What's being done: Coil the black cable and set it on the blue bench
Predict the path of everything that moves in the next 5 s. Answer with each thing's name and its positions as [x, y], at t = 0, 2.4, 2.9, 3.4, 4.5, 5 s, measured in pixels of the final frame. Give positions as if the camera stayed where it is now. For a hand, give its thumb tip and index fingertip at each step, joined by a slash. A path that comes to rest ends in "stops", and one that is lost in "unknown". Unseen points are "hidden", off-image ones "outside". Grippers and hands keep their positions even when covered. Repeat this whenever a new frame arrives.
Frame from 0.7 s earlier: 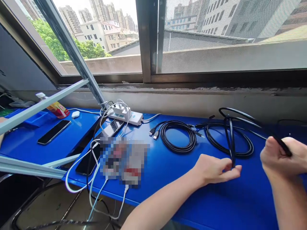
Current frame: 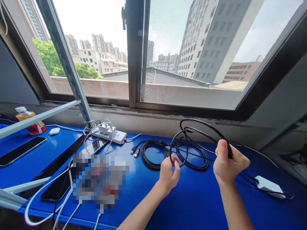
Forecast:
black cable: [198, 135] [181, 127] [205, 117] [195, 128] [226, 124] [202, 144]
left hand: [178, 157]/[178, 165] [187, 113]/[193, 123] [163, 106]/[168, 107] [167, 102]/[167, 127] [206, 126]/[193, 125] [193, 124]/[183, 99]

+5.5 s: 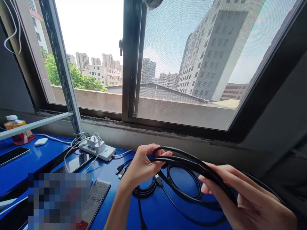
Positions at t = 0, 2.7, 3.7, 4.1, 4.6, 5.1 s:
black cable: [192, 176] [204, 153] [170, 151] [171, 153] [168, 151] [154, 146]
left hand: [172, 155]/[157, 165] [176, 149]/[180, 155] [165, 141]/[157, 147] [165, 140]/[151, 151] [167, 143]/[147, 160] [150, 139]/[135, 159]
right hand: [203, 176]/[199, 167] [225, 170]/[254, 153] [181, 143]/[183, 133] [183, 143]/[183, 137] [181, 140]/[186, 130] [170, 143]/[169, 141]

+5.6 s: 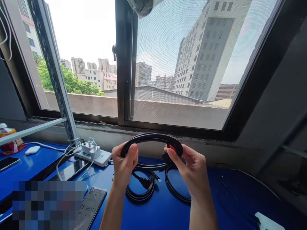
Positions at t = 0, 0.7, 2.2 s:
black cable: [152, 151] [147, 157] [141, 180]
left hand: [138, 144]/[129, 163] [141, 136]/[134, 148] [135, 165]/[132, 162]
right hand: [166, 149]/[163, 152] [158, 152]/[159, 135] [144, 167]/[147, 165]

